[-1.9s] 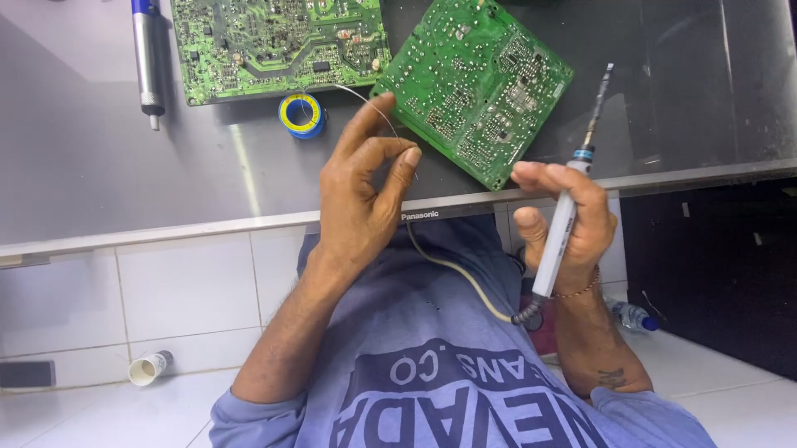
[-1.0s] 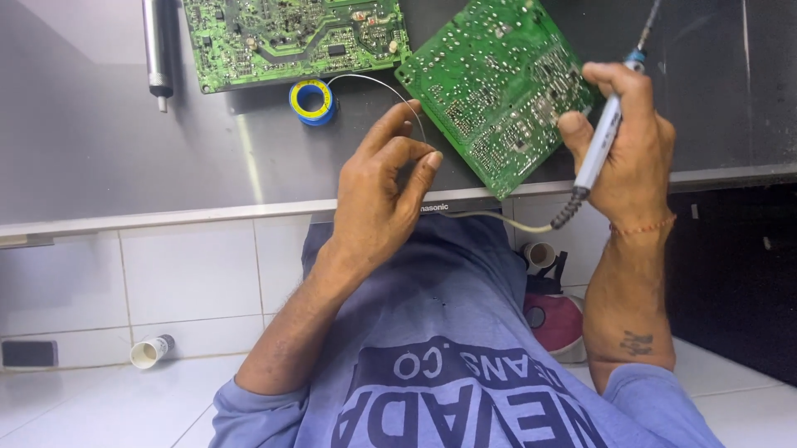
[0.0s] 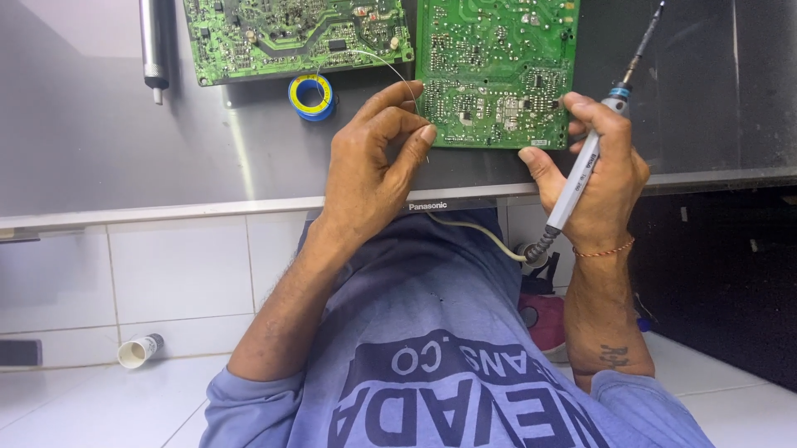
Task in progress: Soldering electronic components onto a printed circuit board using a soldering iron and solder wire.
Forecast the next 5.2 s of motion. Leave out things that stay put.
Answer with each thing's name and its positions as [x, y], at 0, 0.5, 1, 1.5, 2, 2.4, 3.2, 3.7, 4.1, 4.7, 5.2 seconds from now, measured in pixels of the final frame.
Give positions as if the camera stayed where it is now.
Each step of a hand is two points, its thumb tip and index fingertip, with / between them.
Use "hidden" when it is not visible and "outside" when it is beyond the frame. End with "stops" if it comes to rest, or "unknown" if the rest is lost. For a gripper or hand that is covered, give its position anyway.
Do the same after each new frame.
grey soldering iron: [592, 149] [582, 126] [735, 130] [675, 138] [704, 119] [702, 118] [680, 130] [670, 139] [662, 140] [658, 139] [656, 139]
square green circuit board: [496, 65] [493, 42] [491, 48] stops
strand of solder wire: [401, 77] [399, 61] [385, 75] [416, 68] hidden hidden [433, 80] stops
blue and yellow solder spool: [311, 97] [311, 97] [311, 97] [311, 97] [311, 97] [311, 97] [339, 95] stops
left hand: [428, 130]/[430, 137] [430, 112]/[429, 125] [419, 101]/[415, 94] [449, 95]/[447, 94] [496, 77]/[492, 88] [491, 90]/[483, 85] [499, 95]/[493, 94] stops
right hand: [520, 147]/[573, 107] [512, 126]/[567, 80] [735, 157]/[762, 66] [628, 143]/[654, 118] [707, 101]/[677, 110] [703, 100]/[677, 106] [662, 110]/[652, 115] [642, 117]/[636, 122] [632, 119]/[628, 123] [624, 117]/[619, 117] [624, 119]/[621, 119]

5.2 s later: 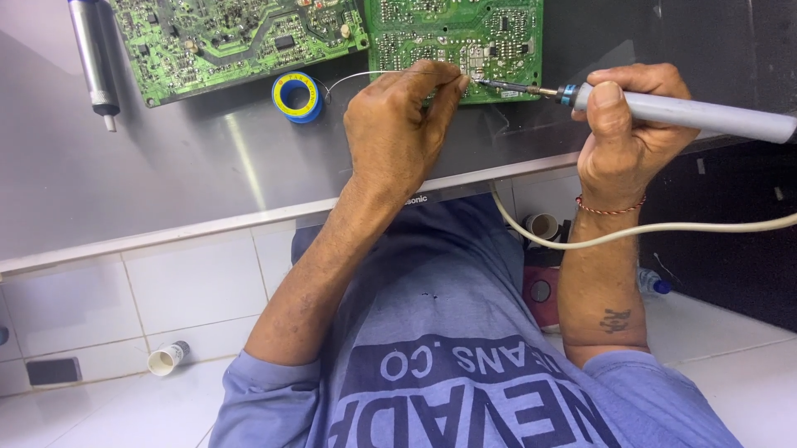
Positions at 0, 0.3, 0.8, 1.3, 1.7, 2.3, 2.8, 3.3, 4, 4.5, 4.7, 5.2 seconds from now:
grey soldering iron: [643, 106] [642, 107] [638, 110] [638, 110] [635, 112] [627, 122] stops
right hand: [604, 87]/[603, 86] [603, 89]/[601, 87] [601, 93]/[600, 91] [598, 92]/[598, 90] [597, 92]/[597, 90] [588, 105]/[594, 97] [589, 105]/[594, 98] [589, 105]/[592, 97] [589, 105]/[592, 97] [595, 99]/[595, 97] stops

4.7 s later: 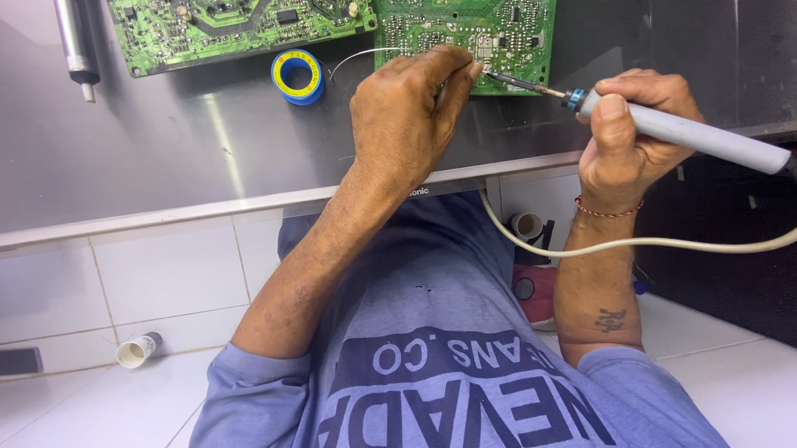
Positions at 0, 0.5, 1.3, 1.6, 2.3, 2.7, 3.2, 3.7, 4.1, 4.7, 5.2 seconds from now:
grey soldering iron: [640, 118] [639, 119] [635, 118] [636, 119] [635, 119] [652, 114] [665, 104] [666, 110] [662, 109] [647, 75] [636, 83]
strand of solder wire: [394, 49] [393, 49] [393, 50] [393, 49] [393, 50] [393, 48] [396, 34] [407, 54] [396, 37] [380, 12] [358, 15]
left hand: [477, 67]/[468, 64] [474, 67]/[468, 62] [476, 69]/[468, 64] [476, 67]/[470, 63] [477, 67]/[471, 64] [477, 66]/[472, 58] [470, 54]/[470, 58] [483, 62]/[478, 58] [476, 48]/[467, 54] [469, 30]/[471, 38] [455, 23]/[449, 43]
right hand: [610, 96]/[612, 95] [609, 98]/[609, 93] [605, 99]/[607, 92] [604, 96]/[603, 92] [603, 98]/[606, 94] [627, 96]/[627, 94] [661, 86]/[654, 85] [650, 95]/[640, 88] [644, 93]/[636, 86] [632, 53]/[632, 53] [617, 59]/[617, 56]

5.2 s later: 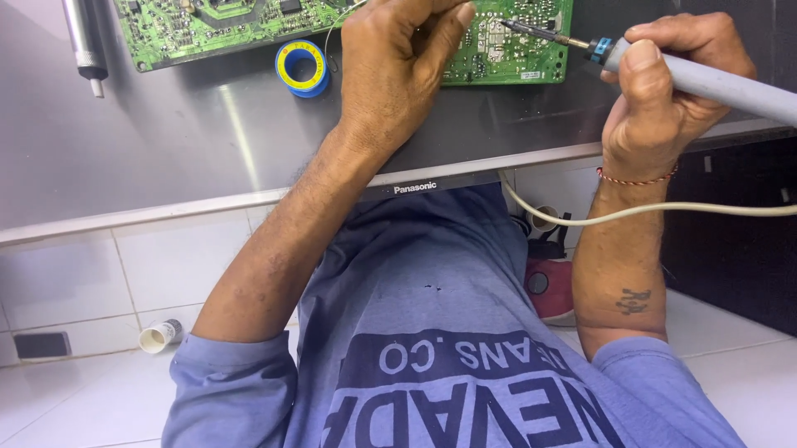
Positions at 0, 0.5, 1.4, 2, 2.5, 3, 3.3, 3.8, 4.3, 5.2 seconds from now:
grey soldering iron: [660, 70] [647, 68] stops
strand of solder wire: [361, 4] [360, 11] [378, 6] [390, 5] stops
left hand: [463, 10]/[457, 31] [469, 15]/[461, 33] [469, 16]/[462, 23] [473, 16]/[469, 25] [475, 16]/[471, 25] [479, 17]/[476, 16] stops
right hand: [639, 44]/[640, 41] [619, 47]/[621, 39] [613, 43]/[614, 39] [609, 43]/[611, 38] [609, 46]/[611, 40] [611, 44]/[623, 39] [613, 43]/[633, 43] stops

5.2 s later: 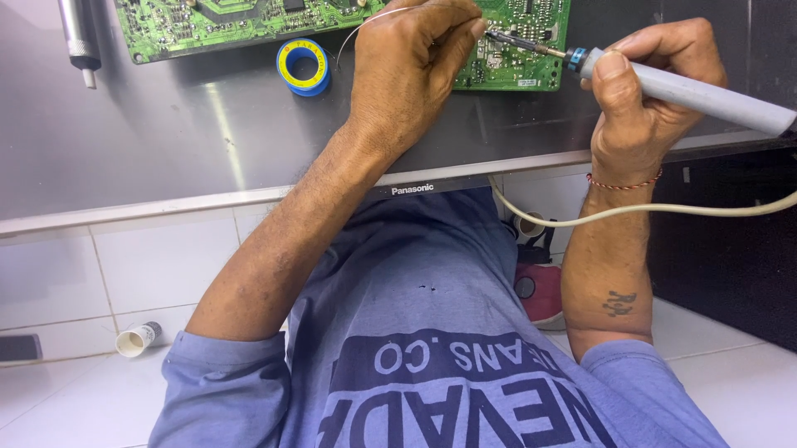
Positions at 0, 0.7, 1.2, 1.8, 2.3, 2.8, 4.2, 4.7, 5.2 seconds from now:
left hand: [481, 21]/[477, 23] [479, 21]/[473, 38] [483, 25]/[482, 39] [483, 27]/[480, 38] [483, 28]/[482, 41] [484, 27]/[480, 40] [486, 31]/[486, 35] [482, 30]/[483, 39] [486, 29]/[482, 41]

